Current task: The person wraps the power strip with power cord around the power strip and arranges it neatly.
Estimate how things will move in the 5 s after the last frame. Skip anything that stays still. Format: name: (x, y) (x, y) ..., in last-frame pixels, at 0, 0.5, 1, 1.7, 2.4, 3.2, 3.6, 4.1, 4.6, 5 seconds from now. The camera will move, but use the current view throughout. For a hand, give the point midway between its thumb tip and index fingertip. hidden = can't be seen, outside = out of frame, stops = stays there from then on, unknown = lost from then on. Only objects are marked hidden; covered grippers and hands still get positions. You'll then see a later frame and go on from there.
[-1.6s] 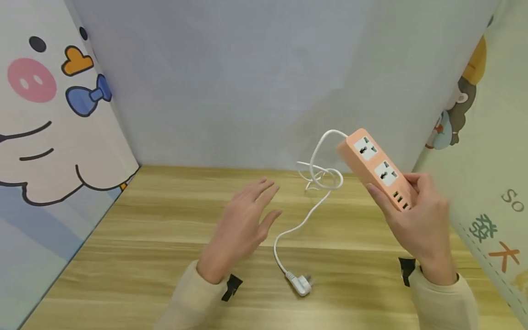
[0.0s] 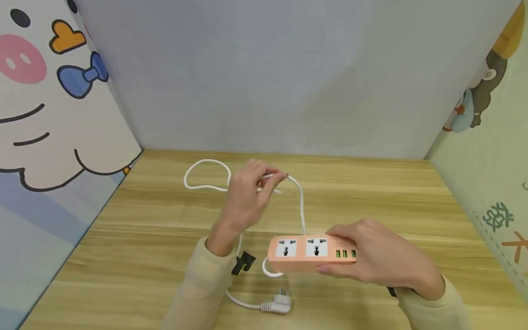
peach power strip with white cord: (315, 251) (321, 212) (340, 180) (355, 168) (363, 164) (357, 176) (352, 186) (343, 202) (330, 225) (325, 235)
left hand: (281, 176) (286, 185) (294, 201) (290, 217) (292, 217) (280, 211) (274, 212) (266, 200) (264, 193) (266, 192)
right hand: (316, 256) (321, 227) (336, 199) (347, 187) (354, 182) (353, 192) (347, 198) (339, 212) (328, 231) (325, 241)

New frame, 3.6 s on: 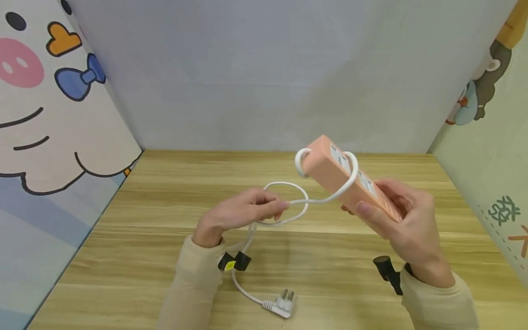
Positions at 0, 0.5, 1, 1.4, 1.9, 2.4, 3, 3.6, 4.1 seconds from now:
peach power strip with white cord: (355, 182) (346, 199) (334, 221) (330, 232) (327, 234) (325, 237) (320, 237) stops
left hand: (276, 210) (267, 199) (265, 191) stops
right hand: (350, 194) (342, 209) (331, 228) (328, 239) (326, 242) (325, 244) (320, 244) stops

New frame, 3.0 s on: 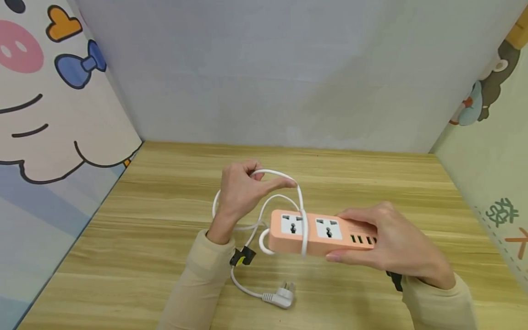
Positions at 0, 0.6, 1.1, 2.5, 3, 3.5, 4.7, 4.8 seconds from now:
peach power strip with white cord: (323, 233) (321, 234) (320, 234) (315, 234) (316, 233) (316, 232) (319, 217) (320, 216)
left hand: (269, 184) (268, 184) (269, 185) (275, 191) (279, 194) (281, 197) (286, 202) (287, 202)
right hand: (323, 240) (323, 243) (321, 243) (319, 244) (319, 242) (320, 242) (319, 226) (319, 226)

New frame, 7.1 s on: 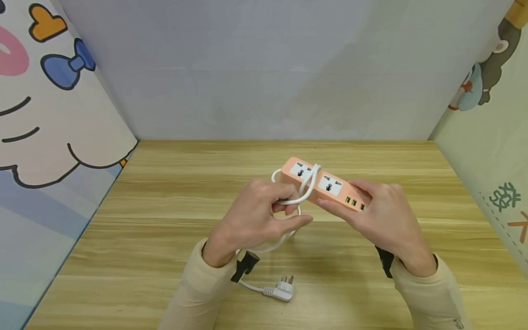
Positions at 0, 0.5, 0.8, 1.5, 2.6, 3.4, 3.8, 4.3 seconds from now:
peach power strip with white cord: (327, 185) (331, 177) (334, 175) (342, 167) (349, 172) (350, 174) (351, 176) (351, 181)
left hand: (292, 215) (299, 209) (301, 205) (299, 202) (293, 201) (291, 199) (288, 199) (279, 202)
right hand: (324, 198) (328, 192) (332, 191) (339, 183) (343, 186) (344, 187) (345, 188) (346, 191)

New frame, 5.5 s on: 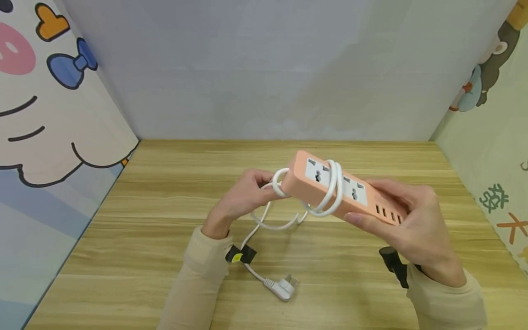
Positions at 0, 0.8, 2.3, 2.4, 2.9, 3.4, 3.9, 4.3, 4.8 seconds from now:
peach power strip with white cord: (346, 192) (337, 208) (327, 227) (325, 226) (325, 229) (323, 226) (323, 222) (323, 217) (325, 213)
left hand: (280, 193) (276, 188) (283, 189) (285, 188) (288, 190) (286, 188) (288, 186) stops
right hand: (344, 200) (335, 215) (325, 234) (324, 233) (328, 239) (326, 235) (328, 231) (328, 227) (331, 225)

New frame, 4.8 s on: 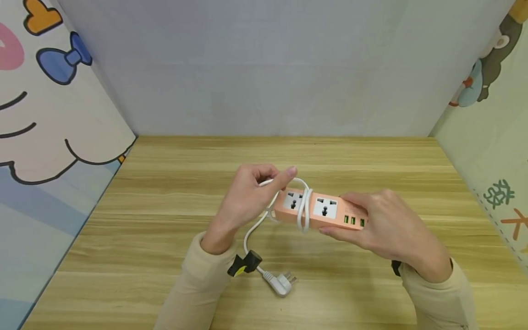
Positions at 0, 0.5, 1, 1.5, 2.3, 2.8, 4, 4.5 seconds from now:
peach power strip with white cord: (321, 210) (324, 202) (324, 198) (327, 192) (330, 176) (332, 174) (342, 171) (349, 169)
left hand: (286, 182) (288, 183) (291, 184) (293, 191) (289, 189) (291, 191) (297, 199) (297, 204)
right hand: (327, 223) (328, 217) (328, 212) (328, 205) (328, 189) (333, 192) (340, 183) (345, 181)

